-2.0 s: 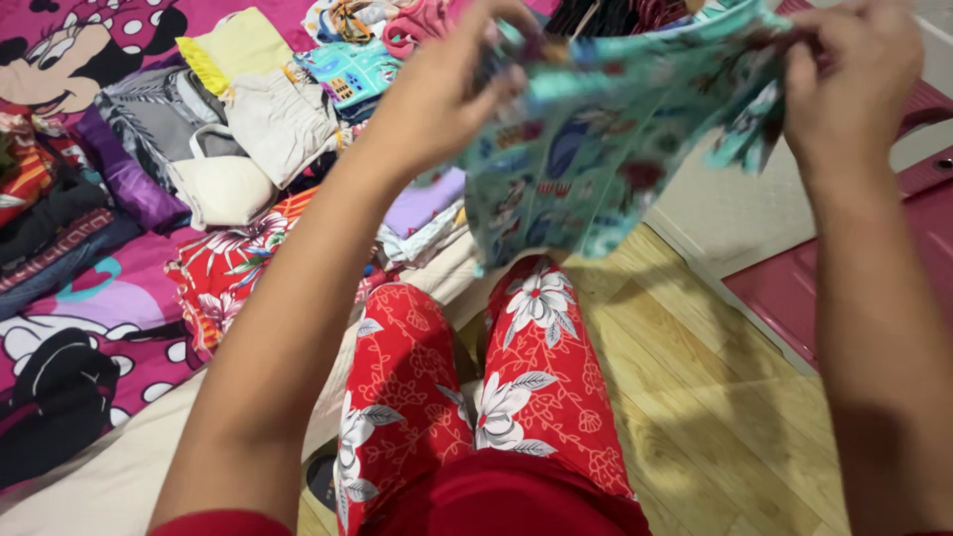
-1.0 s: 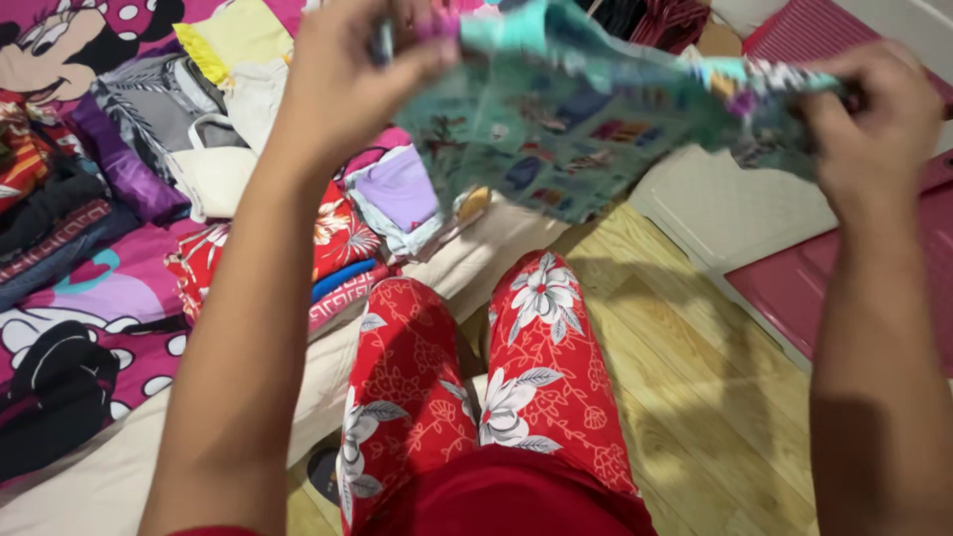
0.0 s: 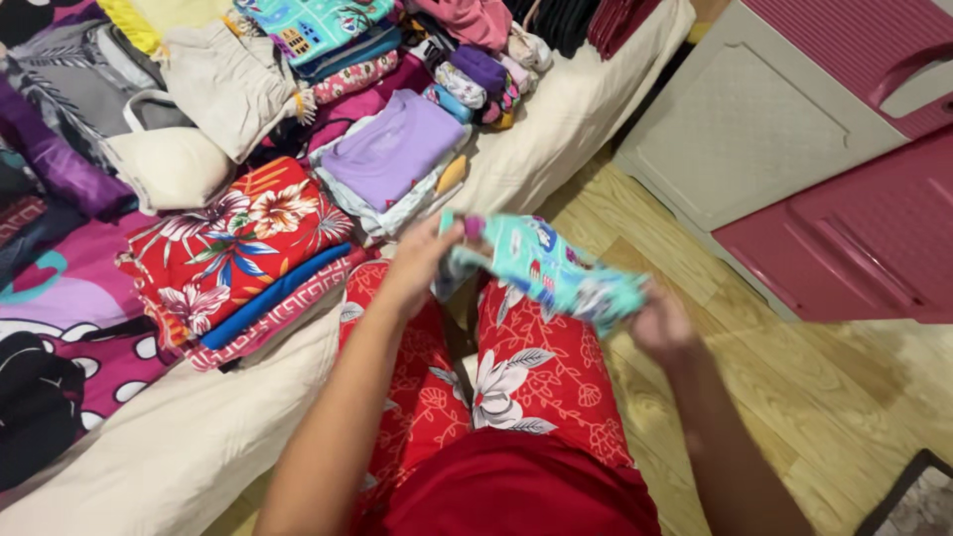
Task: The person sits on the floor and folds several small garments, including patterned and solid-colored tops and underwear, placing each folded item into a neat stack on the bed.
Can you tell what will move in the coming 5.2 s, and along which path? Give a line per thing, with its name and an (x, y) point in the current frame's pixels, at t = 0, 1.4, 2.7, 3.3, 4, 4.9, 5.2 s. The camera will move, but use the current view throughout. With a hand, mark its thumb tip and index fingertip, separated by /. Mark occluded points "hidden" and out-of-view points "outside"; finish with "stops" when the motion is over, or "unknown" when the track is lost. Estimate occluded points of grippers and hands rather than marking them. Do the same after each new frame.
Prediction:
teal cartoon-print top: (543, 268) (512, 289) (572, 73) (587, 140) (566, 315) (551, 206) (529, 275)
left hand: (459, 228)/(473, 228) (422, 325)/(434, 270) (411, 52)/(407, 18) (467, 166)/(457, 156) (527, 207)/(527, 225) (487, 227)/(498, 190) (481, 284)/(484, 266)
right hand: (656, 280)/(627, 275) (664, 363)/(676, 371) (745, 29)/(751, 1) (742, 79)/(738, 69) (593, 242)/(590, 239) (664, 244)/(667, 208) (585, 346)/(588, 279)

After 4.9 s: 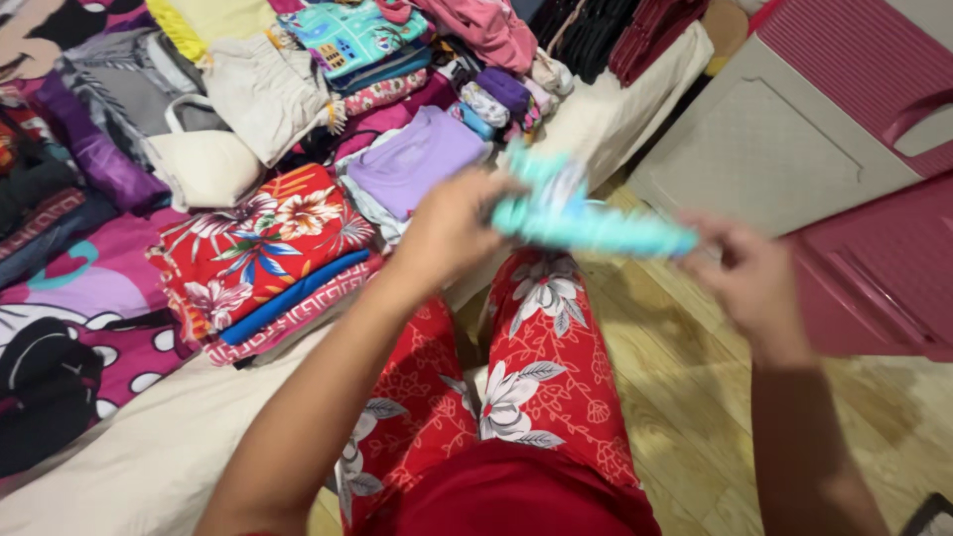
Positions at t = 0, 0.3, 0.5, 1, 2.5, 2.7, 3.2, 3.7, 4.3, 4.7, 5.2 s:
teal cartoon-print top: (573, 216) (548, 282) (544, 271) (549, 309) (528, 232) (537, 258) (558, 302) (548, 256) (439, 114) outside outside
pink Hello Kitty tank top: (484, 28) (484, 28) (484, 28) (484, 28) (484, 28) (484, 28) (484, 28) (484, 28) (484, 28) (484, 28) outside
left hand: (512, 233)/(525, 198) (501, 289)/(505, 271) (496, 283)/(503, 260) (502, 357)/(511, 335) (508, 238)/(522, 229) (500, 186)/(523, 194) (517, 353)/(559, 308) (524, 250)/(501, 252) (431, 116)/(400, 109) outside (388, 42)/outside
right hand: (682, 259)/(686, 224) (600, 356)/(604, 290) (593, 326)/(580, 278) (641, 348)/(626, 337) (558, 226)/(565, 196) (587, 204)/(578, 180) (597, 335)/(582, 294) (595, 249)/(597, 245) (487, 128)/(502, 84) (425, 12)/outside outside/(533, 1)

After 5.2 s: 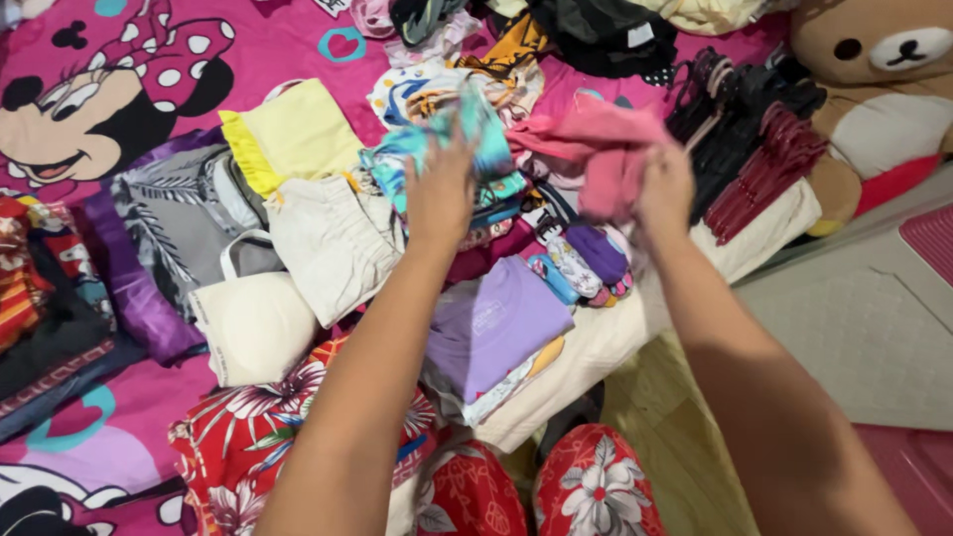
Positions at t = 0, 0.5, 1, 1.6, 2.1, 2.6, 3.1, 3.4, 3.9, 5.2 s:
pink Hello Kitty tank top: (603, 149) (730, 238) (647, 450) (621, 491) outside (552, 420) (553, 432) (551, 430) (625, 470) (625, 521)
left hand: (473, 186)/(474, 142) (604, 310)/(590, 228) (592, 413)/(604, 407) (495, 431)/(521, 419) (511, 405)/(533, 377) outside/(653, 524) (653, 520)/(650, 505) (666, 532)/(647, 516) (567, 426)/(575, 422) (560, 466)/(568, 450)
right hand: (652, 153)/(646, 156) (791, 270)/(819, 237) (737, 519)/(694, 426) (749, 517)/(717, 486) outside (670, 482)/(663, 487) (663, 485)/(668, 465) (670, 490)/(682, 484) (709, 516)/(719, 499) (702, 532)/(690, 483)

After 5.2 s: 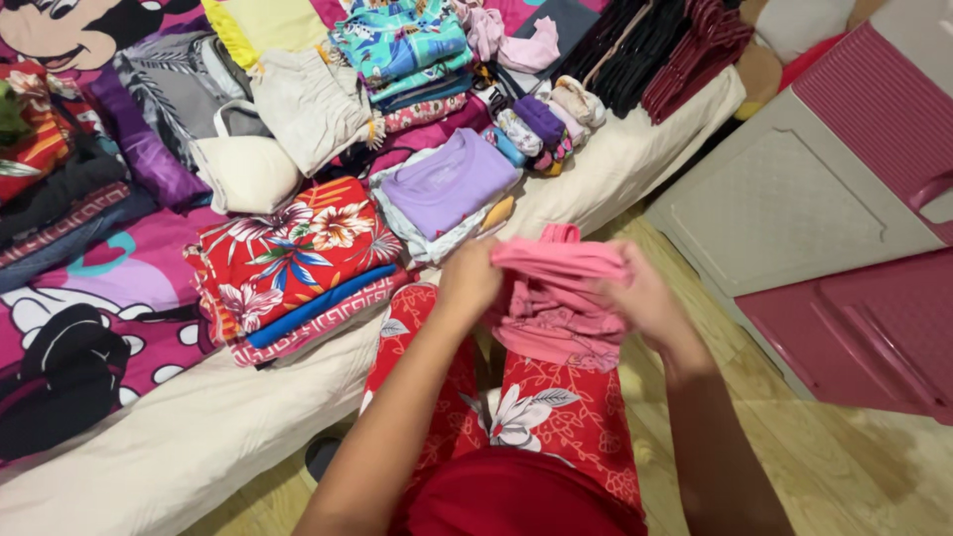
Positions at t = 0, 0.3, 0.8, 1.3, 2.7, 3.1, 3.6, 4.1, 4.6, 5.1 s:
pink Hello Kitty tank top: (558, 298) (562, 288) (572, 311) (569, 324) (589, 262) (590, 207) (602, 234) (609, 219) (598, 228) (596, 231)
left hand: (505, 255)/(512, 249) (519, 255)/(544, 242) (549, 301)/(542, 277) (585, 329)/(573, 317) (527, 179)/(528, 186) (603, 109)/(597, 11) (531, 135)/(538, 121) (543, 145)/(556, 116) (543, 139)/(552, 116) (512, 160)/(539, 176)
right hand: (604, 269)/(599, 245) (606, 266)/(598, 250) (596, 303)/(601, 265) (601, 356)/(594, 346) (667, 237)/(678, 232) (790, 133)/(733, 137) (755, 165)/(757, 164) (769, 172)/(786, 139) (731, 197)/(732, 171) (736, 176)/(714, 170)

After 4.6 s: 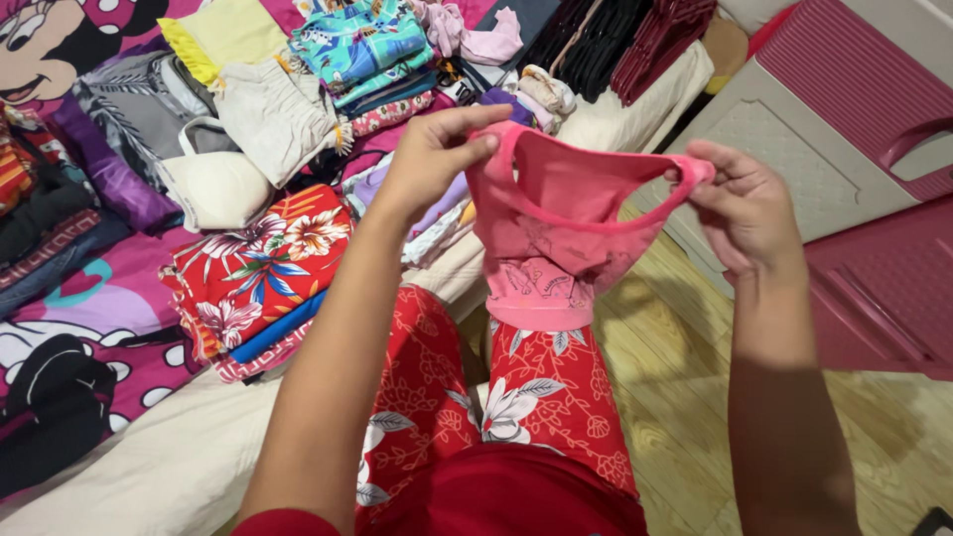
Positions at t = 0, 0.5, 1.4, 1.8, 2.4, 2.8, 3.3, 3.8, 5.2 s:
pink Hello Kitty tank top: (563, 223) (564, 226) (577, 247) (593, 215) (583, 206) (545, 289) (579, 269) (515, 278) (577, 236)
left hand: (499, 140)/(506, 116) (475, 161)/(506, 176) (466, 219)/(471, 220) (447, 170)/(419, 171) (483, 197)/(453, 135) (513, 325)/(478, 271) (453, 234)/(441, 223) (421, 268)/(418, 243) (466, 177)/(444, 141)
right hand: (691, 182)/(690, 156) (697, 161)/(676, 156) (701, 227)/(684, 221) (783, 162)/(782, 168) (695, 226)/(701, 184) (614, 292)/(623, 265) (692, 246)/(682, 235) (615, 327)/(603, 310) (707, 226)/(699, 197)

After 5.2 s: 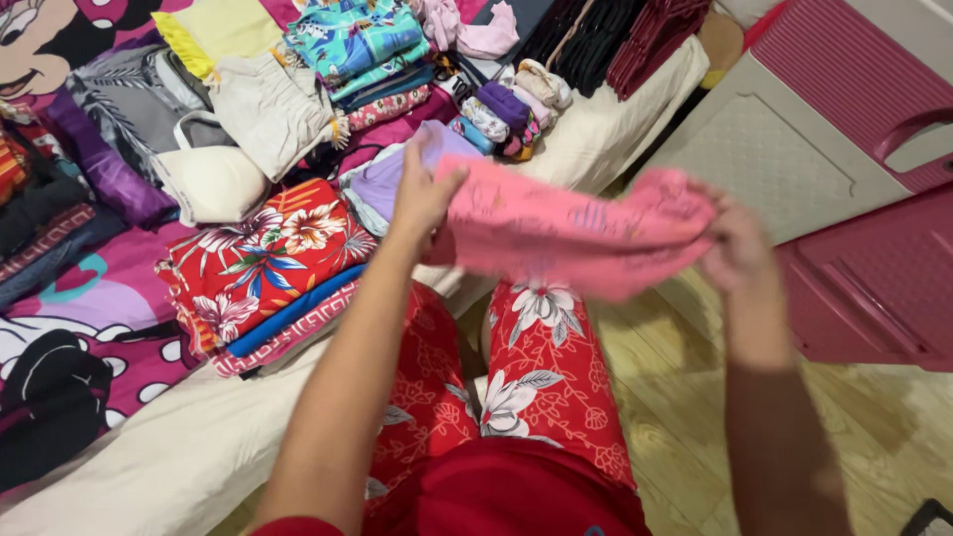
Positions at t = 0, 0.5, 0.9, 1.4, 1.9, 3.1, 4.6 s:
pink Hello Kitty tank top: (573, 231) (590, 143) (580, 150) (590, 160) (650, 189) (568, 293) (491, 201)
left hand: (463, 172)/(442, 137) (431, 100)/(435, 62) (436, 104)/(433, 69) (442, 136)/(440, 108) (512, 153)/(524, 141) (521, 322)/(518, 323) (451, 217)/(415, 189)
right hand: (702, 220)/(694, 192) (768, 129)/(763, 103) (767, 124)/(770, 84) (764, 123)/(764, 101) (755, 89)/(772, 120) (642, 323)/(621, 318) (549, 190)/(543, 181)

